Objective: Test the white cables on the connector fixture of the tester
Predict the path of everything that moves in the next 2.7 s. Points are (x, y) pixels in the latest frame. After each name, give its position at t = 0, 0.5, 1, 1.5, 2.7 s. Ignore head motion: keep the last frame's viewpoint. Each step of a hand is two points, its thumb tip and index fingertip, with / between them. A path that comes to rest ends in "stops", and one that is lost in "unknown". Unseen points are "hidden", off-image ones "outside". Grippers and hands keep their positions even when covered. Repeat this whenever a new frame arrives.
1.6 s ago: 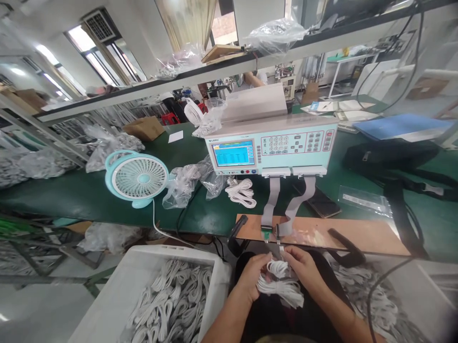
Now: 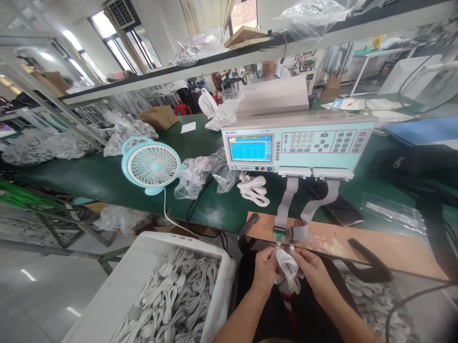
left hand: (280, 247)/(284, 258) (283, 242)/(278, 257) (284, 242)/(278, 257) (286, 271)/(285, 267) (292, 277)/(291, 274)

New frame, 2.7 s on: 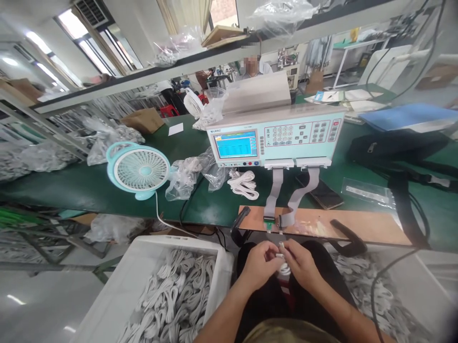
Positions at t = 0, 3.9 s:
coiled white cable: (283, 267) (277, 250)
left hand: (281, 259)/(280, 257) (268, 228)/(273, 242)
right hand: (283, 249)/(280, 254) (280, 235)/(274, 241)

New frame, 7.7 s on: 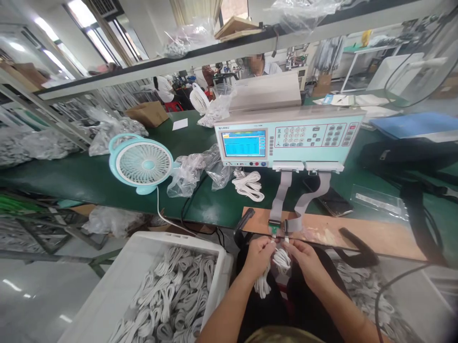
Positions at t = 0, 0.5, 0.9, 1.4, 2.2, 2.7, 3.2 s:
coiled white cable: (263, 282) (274, 284) (269, 287) (269, 278) (286, 307) (295, 333) (286, 267)
left hand: (274, 243)/(274, 254) (276, 240)/(279, 250) (277, 239)/(279, 249) (278, 236)/(278, 248) (281, 251)/(287, 264) (297, 261)/(302, 272) (289, 270)/(293, 261)
right hand: (284, 243)/(284, 250) (285, 243)/(282, 249) (286, 242)/(280, 244) (286, 244)/(284, 247) (323, 313)/(305, 300) (296, 315)/(289, 319) (287, 253)/(285, 256)

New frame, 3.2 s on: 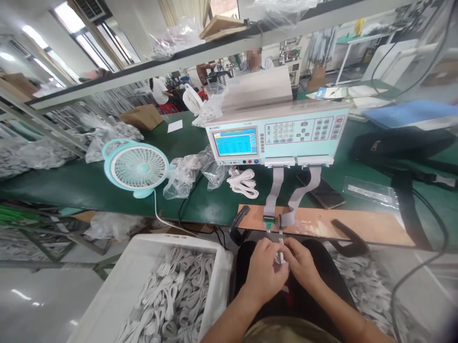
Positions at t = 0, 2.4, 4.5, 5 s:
left hand: (283, 263)/(286, 254) (268, 233)/(275, 239) unknown
right hand: (281, 247)/(279, 250) (278, 243)/(276, 239) (280, 240)/(279, 241) (280, 240)/(278, 245)

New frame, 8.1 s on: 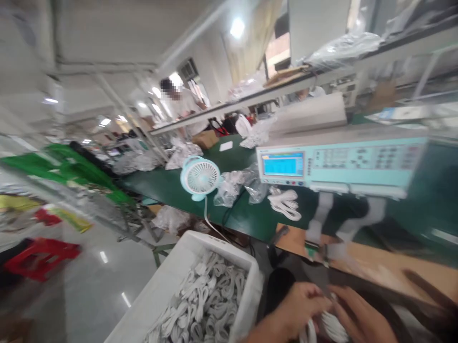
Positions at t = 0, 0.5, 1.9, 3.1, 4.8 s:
coiled white cable: (333, 326) (328, 294) (322, 288) (325, 289) hidden
coiled white cable: (308, 333) outside (321, 325) (320, 315) hidden
left hand: (332, 305)/(328, 309) (320, 279)/(320, 286) (312, 263)/(319, 274) (316, 263)/(314, 276) unknown
right hand: (335, 309)/(328, 294) (328, 274)/(325, 281) (321, 269)/(317, 267) (322, 272)/(324, 278) unknown

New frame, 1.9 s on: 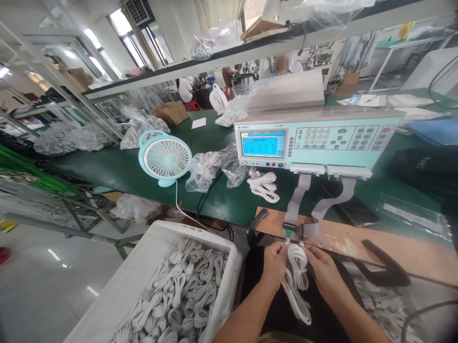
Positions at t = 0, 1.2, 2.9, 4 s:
coiled white cable: (296, 298) (295, 289) hidden (302, 268)
right hand: (299, 248)/(295, 246) (301, 252)/(301, 256) unknown

